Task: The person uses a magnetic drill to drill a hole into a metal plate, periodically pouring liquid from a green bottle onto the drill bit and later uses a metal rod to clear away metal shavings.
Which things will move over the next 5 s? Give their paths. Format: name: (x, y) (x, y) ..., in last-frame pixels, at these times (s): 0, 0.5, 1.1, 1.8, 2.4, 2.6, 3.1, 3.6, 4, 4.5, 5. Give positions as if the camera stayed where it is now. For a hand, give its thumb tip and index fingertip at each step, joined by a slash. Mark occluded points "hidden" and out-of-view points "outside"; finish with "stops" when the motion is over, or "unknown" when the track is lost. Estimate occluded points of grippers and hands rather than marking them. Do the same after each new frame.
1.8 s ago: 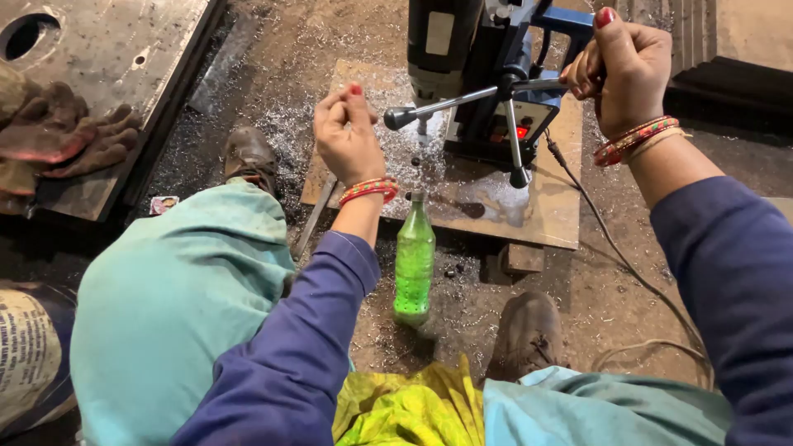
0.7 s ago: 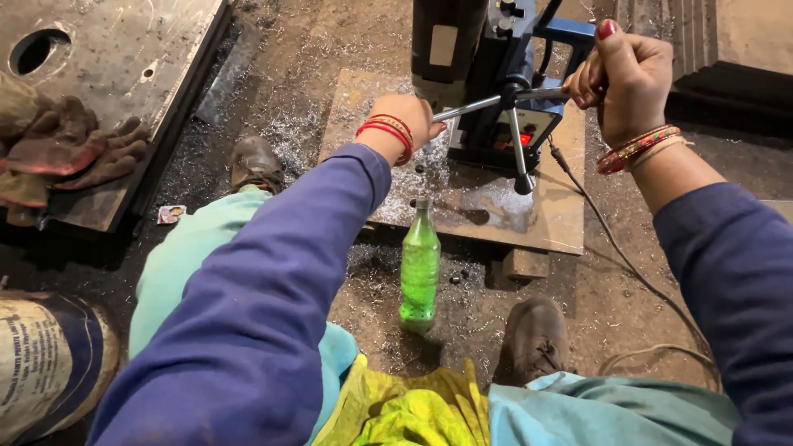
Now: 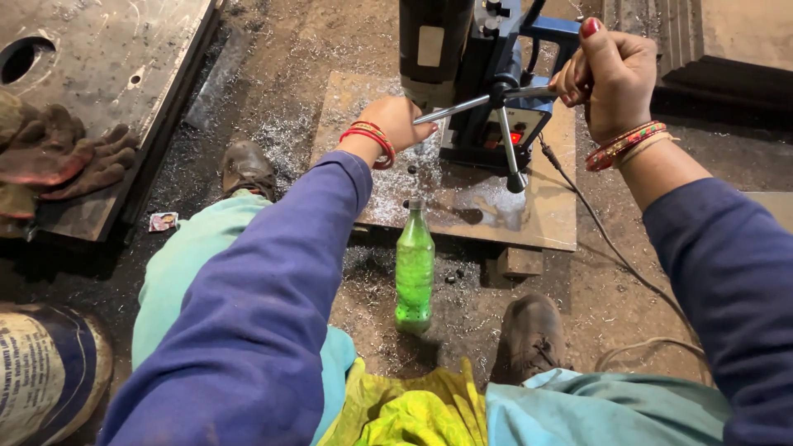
three-spoke drill feed handle: (502, 93) (501, 93) (513, 95) (517, 98) (501, 100) (501, 98) (501, 100) (501, 98) (504, 99) (510, 99) (499, 89)
left hand: (434, 129)/(413, 135) (436, 129)/(420, 136) (433, 132)/(421, 127) (433, 131)/(408, 130) (415, 132)/(394, 142) (416, 130)/(391, 138) (415, 130)/(390, 138) (414, 129)/(387, 138) (414, 131)/(385, 137) (424, 132)/(393, 139) (419, 127)/(396, 129)
right hand: (594, 23)/(587, 87) (592, 22)/(585, 86) (592, 39)/(578, 80) (598, 38)/(579, 84) (591, 39)/(565, 84) (594, 37)/(565, 82) (593, 36)/(566, 83) (589, 34)/(566, 83) (592, 36)/(569, 84) (591, 37)/(565, 75) (568, 29)/(553, 69)

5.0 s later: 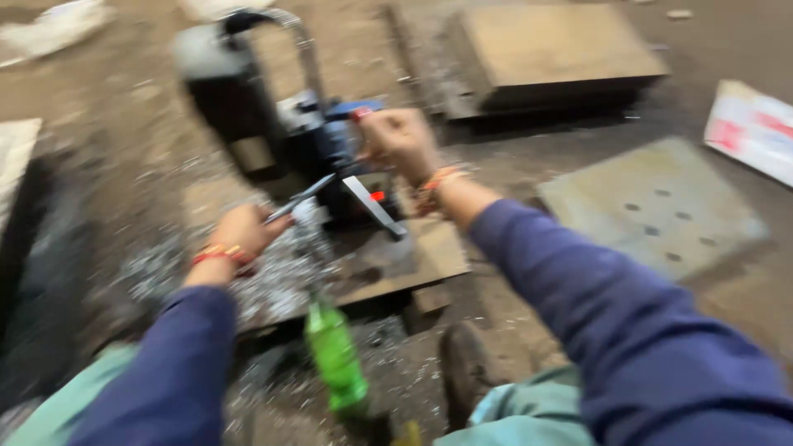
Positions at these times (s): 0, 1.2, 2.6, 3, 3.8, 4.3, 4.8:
left hand: (292, 221)/(273, 229) (308, 220)/(296, 226) (311, 219)/(296, 229) (308, 210)/(293, 236) (305, 209)/(296, 232) (306, 211)/(296, 228) (306, 211)/(297, 226)
right hand: (367, 116)/(371, 147) (369, 111)/(390, 151) stops

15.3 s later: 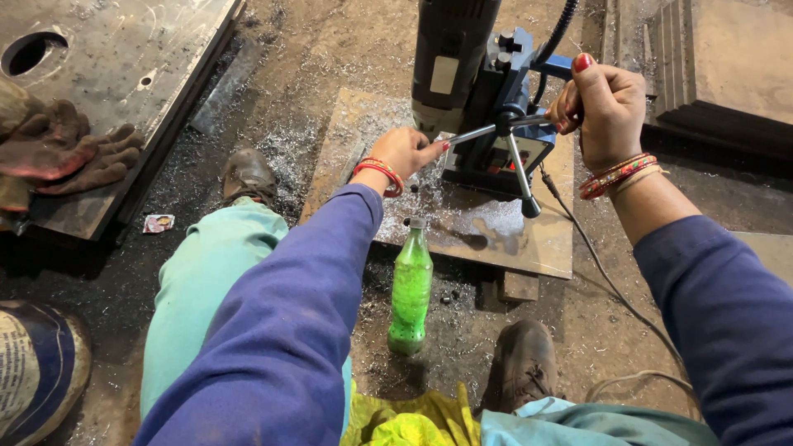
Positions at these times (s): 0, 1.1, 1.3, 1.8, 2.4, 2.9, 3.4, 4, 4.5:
green plastic bottle: (411, 287) (411, 287) (411, 287) (411, 287) (411, 287) (416, 283) (421, 270) (421, 262) (422, 262)
left hand: (447, 146)/(425, 163) (449, 147)/(424, 164) (449, 147)/(423, 166) (449, 148)/(426, 163) (396, 199)/(374, 199) (432, 303)/(396, 286) (439, 282)/(402, 268) (433, 264)/(404, 260) (435, 262)/(404, 258)
right hand: (585, 56)/(576, 110) (584, 56)/(575, 109) (585, 57)/(577, 111) (586, 58)/(575, 110) (578, 50)/(571, 105) (583, 51)/(575, 106) (575, 54)/(566, 106) (578, 54)/(567, 106) (596, 133)/(586, 137)

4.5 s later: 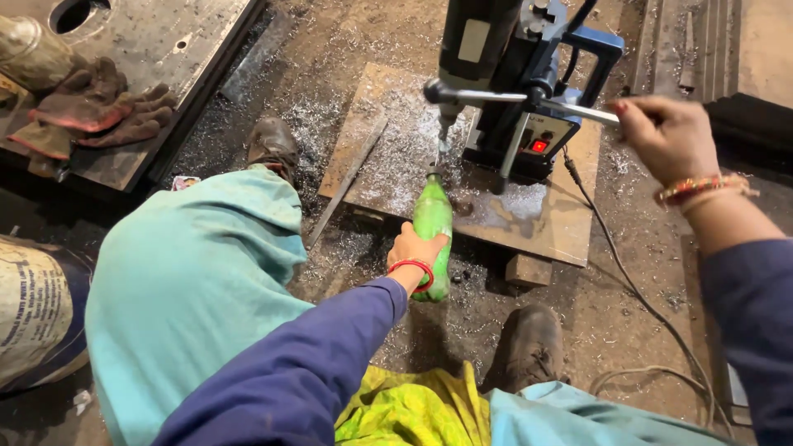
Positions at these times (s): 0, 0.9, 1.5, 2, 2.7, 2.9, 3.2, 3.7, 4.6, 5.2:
green plastic bottle: (432, 235) (433, 239) (433, 239) (426, 253) (430, 260) stops
three-spoke drill feed handle: (537, 97) (527, 96) (526, 98) (515, 95) (541, 98) (536, 96) (541, 99) (544, 100) (538, 101) (541, 94)
left hand: (446, 238)/(415, 232) (444, 241)/(416, 234) (444, 242)/(416, 236) (441, 275)/(406, 255) (407, 157)/(393, 148) (405, 129)/(395, 112) (435, 126)/(429, 102) (437, 126)/(434, 127) (438, 137)/(428, 135) (447, 131)/(432, 128)
right hand: (625, 105)/(613, 110) (542, 174)/(562, 184) (541, 175)/(559, 186) (543, 168)/(562, 179) (618, 124)/(680, 125) (614, 114)/(674, 114) (607, 111)/(668, 115) (593, 92)/(635, 95) (586, 78)/(608, 86) (619, 24)/(603, 83)

